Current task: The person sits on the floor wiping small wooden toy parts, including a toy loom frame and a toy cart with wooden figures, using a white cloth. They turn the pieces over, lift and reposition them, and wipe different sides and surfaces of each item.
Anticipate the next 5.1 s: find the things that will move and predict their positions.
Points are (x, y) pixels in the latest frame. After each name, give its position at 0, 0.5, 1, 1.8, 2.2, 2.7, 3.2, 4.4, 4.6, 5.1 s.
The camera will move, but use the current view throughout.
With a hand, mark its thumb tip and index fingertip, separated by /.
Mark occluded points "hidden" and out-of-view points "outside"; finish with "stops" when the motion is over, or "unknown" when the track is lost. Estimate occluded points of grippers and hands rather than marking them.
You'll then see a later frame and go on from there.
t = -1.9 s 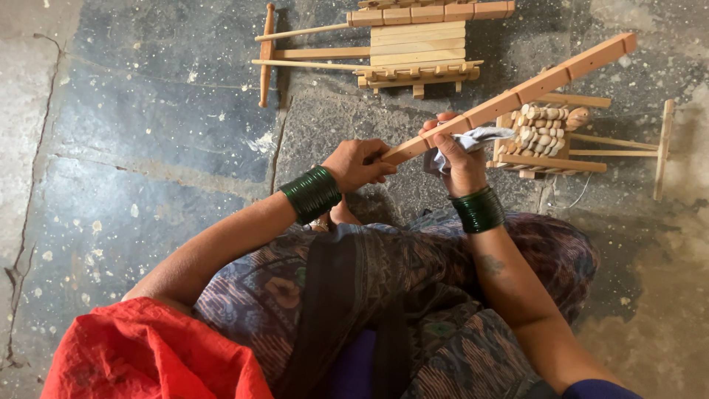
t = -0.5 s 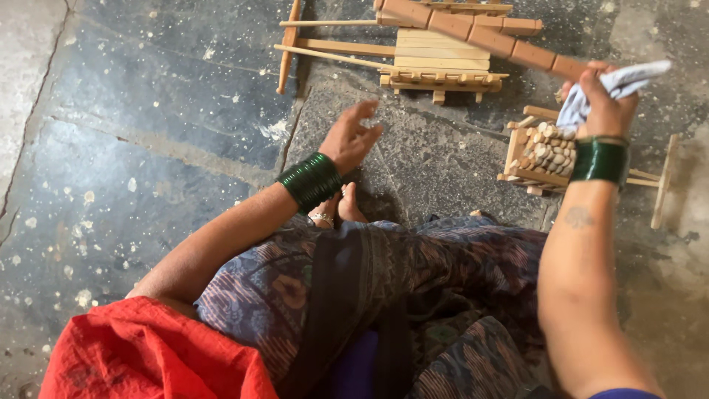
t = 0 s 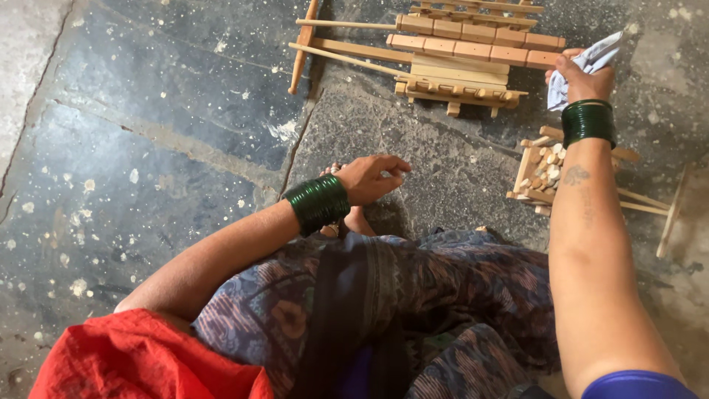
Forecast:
white cloth: (578, 69) (574, 70) (569, 84) (650, 139) (636, 171) (603, 162) (667, 172) (486, 129) (499, 139) (493, 134)
small wooden figure with round head: (596, 165) (596, 165) (596, 165) (596, 165) (596, 165) (610, 165) (623, 164) (447, 151) (451, 144) (448, 152)
left hand: (400, 180)/(407, 168) (390, 189)/(397, 182) (390, 192)/(398, 186) (379, 198)/(386, 193) (372, 195)/(379, 191) (374, 196)/(379, 192) (377, 194)/(384, 187) (428, 171)/(434, 132) (440, 144)/(438, 139) (428, 168)/(443, 141)
right hand: (557, 51)/(564, 45) (556, 50)/(565, 45) (551, 69)/(562, 57) (622, 138)/(636, 115) (612, 164)/(627, 146) (580, 162)/(595, 156) (644, 164)/(657, 154) (463, 126)/(455, 134) (474, 127)/(465, 131) (473, 128)/(457, 139)

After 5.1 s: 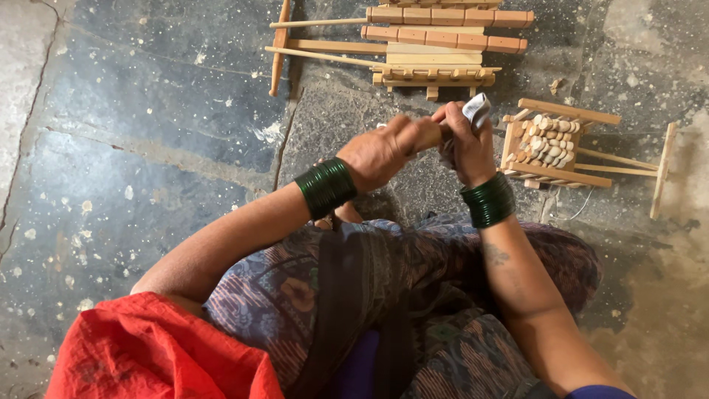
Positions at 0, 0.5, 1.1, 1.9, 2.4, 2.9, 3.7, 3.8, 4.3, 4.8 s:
white cloth: (473, 113) (471, 124) (483, 111) (460, 112) (452, 123) (433, 110) (422, 132) (438, 139) (453, 151) (421, 168)
small wooden figure with round head: (428, 134) (421, 127) (442, 129) (426, 105) (425, 110) (437, 127) (406, 133) (409, 134) (414, 138) (400, 130)
left hand: (414, 154)/(425, 126) (422, 141)/(420, 115) (434, 140)/(432, 137) (420, 125)/(419, 103) (417, 130)/(421, 109) (426, 149)/(429, 116) (422, 152)/(404, 104) (425, 160)/(404, 100) (424, 170)/(409, 96) (404, 139)/(375, 104)
right hand: (453, 109)/(439, 122) (452, 110)/(439, 122) (476, 98)/(455, 99) (468, 118)/(474, 106) (457, 117)/(458, 115) (454, 136)/(453, 105) (432, 142)/(424, 135) (447, 135)/(444, 126) (442, 140)/(439, 130) (413, 146)/(410, 131)

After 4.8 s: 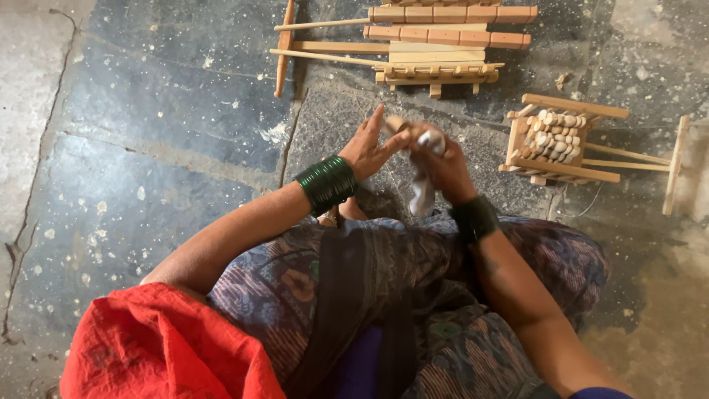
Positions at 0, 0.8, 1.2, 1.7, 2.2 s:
white cloth: (425, 166) (428, 140) (430, 144) (577, 129) (573, 132)
small wooden figure with round head: (403, 129) (421, 120) stops
left hand: (408, 137)/(380, 103) (399, 172)/(399, 150) (395, 173)/(394, 147) (392, 176)/(392, 154) (393, 177)/(393, 156)
right hand: (417, 144)/(414, 130) (416, 112)/(425, 99) (422, 118)/(437, 95) (575, 105)/(583, 95) (588, 119)/(586, 100)

